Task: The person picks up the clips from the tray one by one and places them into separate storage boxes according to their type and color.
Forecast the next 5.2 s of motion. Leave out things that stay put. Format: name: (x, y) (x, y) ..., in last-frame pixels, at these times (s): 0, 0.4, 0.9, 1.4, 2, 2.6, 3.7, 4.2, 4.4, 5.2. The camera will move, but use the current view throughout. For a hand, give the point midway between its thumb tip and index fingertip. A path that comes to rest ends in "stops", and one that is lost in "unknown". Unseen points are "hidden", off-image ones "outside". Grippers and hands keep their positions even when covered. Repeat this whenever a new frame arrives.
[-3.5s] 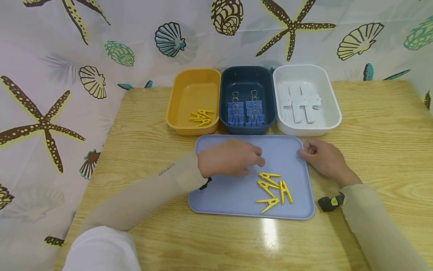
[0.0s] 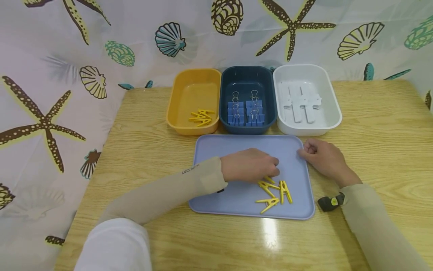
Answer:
yellow clothespin: (269, 178) (266, 177) (260, 173) (256, 170) (251, 167) (248, 163) (237, 156) (229, 151) (226, 148) (213, 137)
left hand: (268, 176) (263, 174) (259, 171) (255, 168) (250, 164) (247, 161) (237, 157) (230, 151) (227, 149) (216, 137)

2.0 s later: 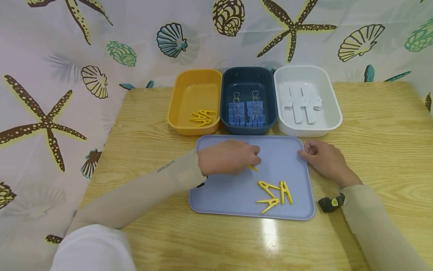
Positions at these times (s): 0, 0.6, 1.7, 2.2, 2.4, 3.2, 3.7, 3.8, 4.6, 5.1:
yellow clothespin: (252, 167) (249, 164) (237, 157) (230, 151) (226, 148) (214, 138) (209, 131) (207, 130) (201, 121) (197, 118)
left hand: (251, 165) (248, 161) (238, 157) (230, 151) (228, 149) (217, 138) (213, 131) (212, 130) (209, 125) (204, 120)

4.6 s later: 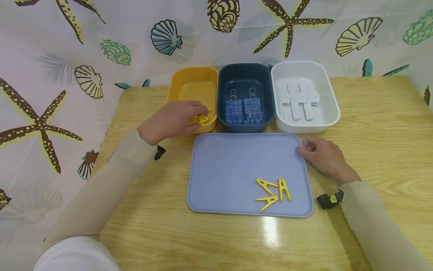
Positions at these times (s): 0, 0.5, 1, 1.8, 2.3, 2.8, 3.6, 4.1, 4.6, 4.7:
yellow clothespin: (197, 120) (193, 116) (190, 113) (187, 113) (188, 116) stops
left hand: (205, 123) (201, 119) (197, 115) (190, 116) (189, 118) (192, 118) (194, 116) (196, 116) (204, 119) (206, 120)

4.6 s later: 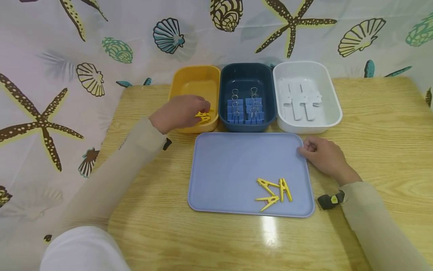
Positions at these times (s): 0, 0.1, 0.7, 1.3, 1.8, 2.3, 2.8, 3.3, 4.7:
left hand: (206, 119) (208, 120) (219, 128) (232, 140) (245, 153) (254, 165) (259, 176) stops

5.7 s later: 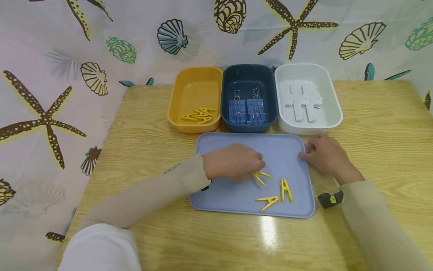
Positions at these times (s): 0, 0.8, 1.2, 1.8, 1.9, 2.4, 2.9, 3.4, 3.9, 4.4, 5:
yellow clothespin: (258, 175) (249, 165) (243, 161) (234, 152) (232, 151) (226, 142) (219, 134) (212, 126) (202, 115) (195, 108) (189, 105)
left hand: (254, 170) (244, 162) (239, 159) (230, 152) (228, 151) (223, 144) (216, 137) (210, 130) (201, 120) (194, 112) (188, 108)

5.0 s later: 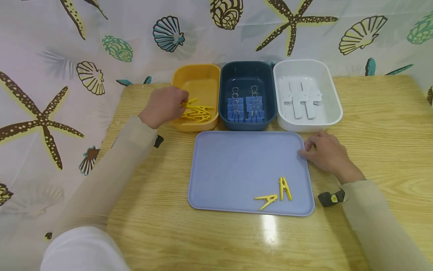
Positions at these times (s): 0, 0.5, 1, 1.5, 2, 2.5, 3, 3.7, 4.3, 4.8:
left hand: (185, 107) (183, 107) (182, 107) (182, 107) (184, 107) (183, 107) (187, 107) (204, 113) (214, 121) (225, 130)

